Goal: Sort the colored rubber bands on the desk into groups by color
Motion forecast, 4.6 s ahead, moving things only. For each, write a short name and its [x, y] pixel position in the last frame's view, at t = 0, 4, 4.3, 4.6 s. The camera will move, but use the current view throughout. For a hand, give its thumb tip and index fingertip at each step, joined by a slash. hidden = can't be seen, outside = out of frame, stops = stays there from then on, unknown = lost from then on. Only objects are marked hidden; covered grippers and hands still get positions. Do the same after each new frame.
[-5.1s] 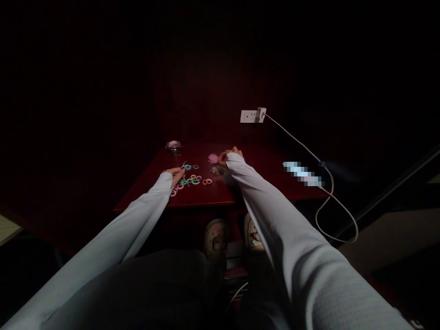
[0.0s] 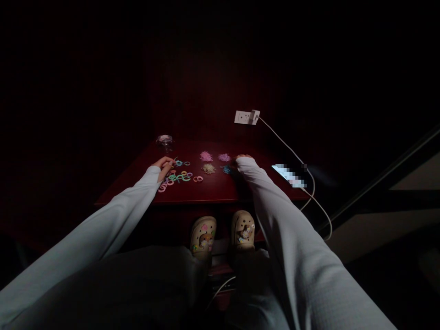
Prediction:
left hand: [175, 161]/[174, 164] [172, 175]/[175, 173] stops

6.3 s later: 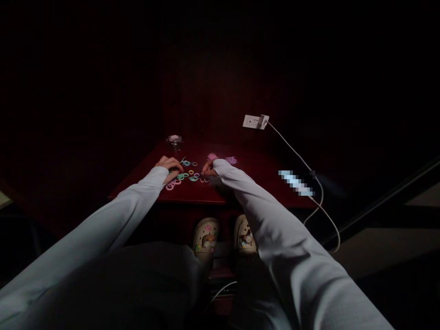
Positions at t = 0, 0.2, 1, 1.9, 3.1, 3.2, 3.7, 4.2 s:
purple rubber band: hidden hidden hidden hidden hidden hidden [195, 174] [227, 162]
left hand: [179, 170]/[183, 171] [183, 173]/[186, 171] [189, 178]/[189, 175] [188, 176]/[188, 176] [179, 168]/[179, 166] [178, 167]/[178, 166] stops
right hand: [201, 175]/[203, 174] [197, 178]/[198, 178] [197, 176]/[197, 178] [194, 179]/[195, 178] [196, 177]/[196, 178] [195, 178]/[196, 179] [197, 179]/[195, 180] [226, 163]/[225, 165]

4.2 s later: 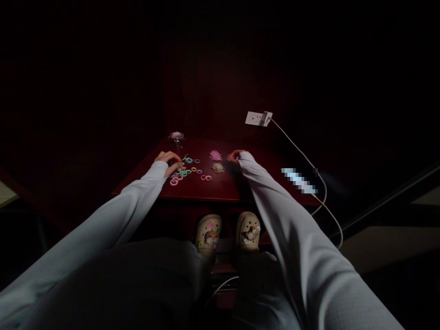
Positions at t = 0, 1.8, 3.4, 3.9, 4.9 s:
thin teal rubber band: [197, 161] hidden [181, 161] [186, 157] hidden
left hand: [178, 163]/[180, 163] [167, 161]/[174, 162] [170, 168]/[167, 167] [170, 163]/[165, 164] [178, 163]/[171, 165]
right hand: [228, 160]/[228, 162] [193, 174]/[184, 170] [181, 162]/[183, 163] [181, 164]/[187, 159] [173, 164]/[174, 163]

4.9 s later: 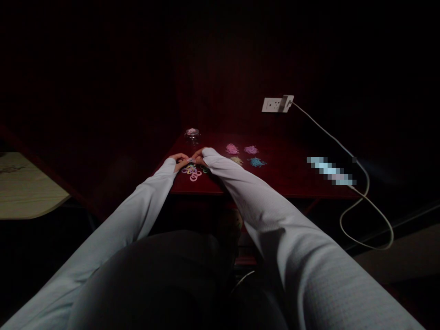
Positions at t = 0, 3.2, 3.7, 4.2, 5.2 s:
left hand: [194, 159]/[188, 162] [196, 161]/[200, 161] [195, 159]/[198, 155] [193, 158]/[196, 154] [188, 151]/[196, 150]
right hand: [190, 161]/[190, 160] [209, 161]/[206, 159] [202, 159]/[204, 159] [228, 149]/[230, 148] [229, 152]/[227, 153]

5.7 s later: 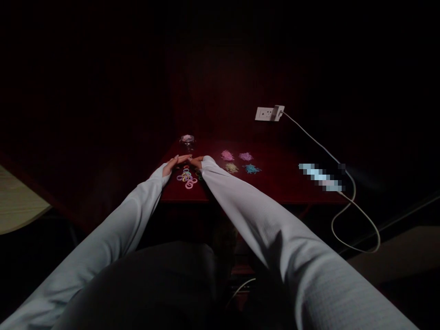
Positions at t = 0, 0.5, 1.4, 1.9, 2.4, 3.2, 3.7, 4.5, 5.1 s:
light blue rubber band: [196, 162] [196, 162] [196, 162] [196, 162] [196, 162] [195, 161] [195, 160] [230, 164] [253, 166]
left hand: [178, 154]/[192, 154] [180, 154]/[193, 159] [198, 167]/[199, 165] [183, 148]/[194, 157] [175, 143]/[193, 154] [181, 143]/[195, 155] [195, 161]/[194, 160] [190, 158]/[188, 161] [189, 158]/[186, 161]
right hand: [186, 156]/[189, 164] [211, 155]/[211, 159] [214, 159]/[216, 159] [202, 162]/[203, 162] [197, 160]/[197, 157] [196, 159]/[195, 158] [194, 159]/[194, 161] [227, 155]/[230, 157] [248, 164]/[253, 164]

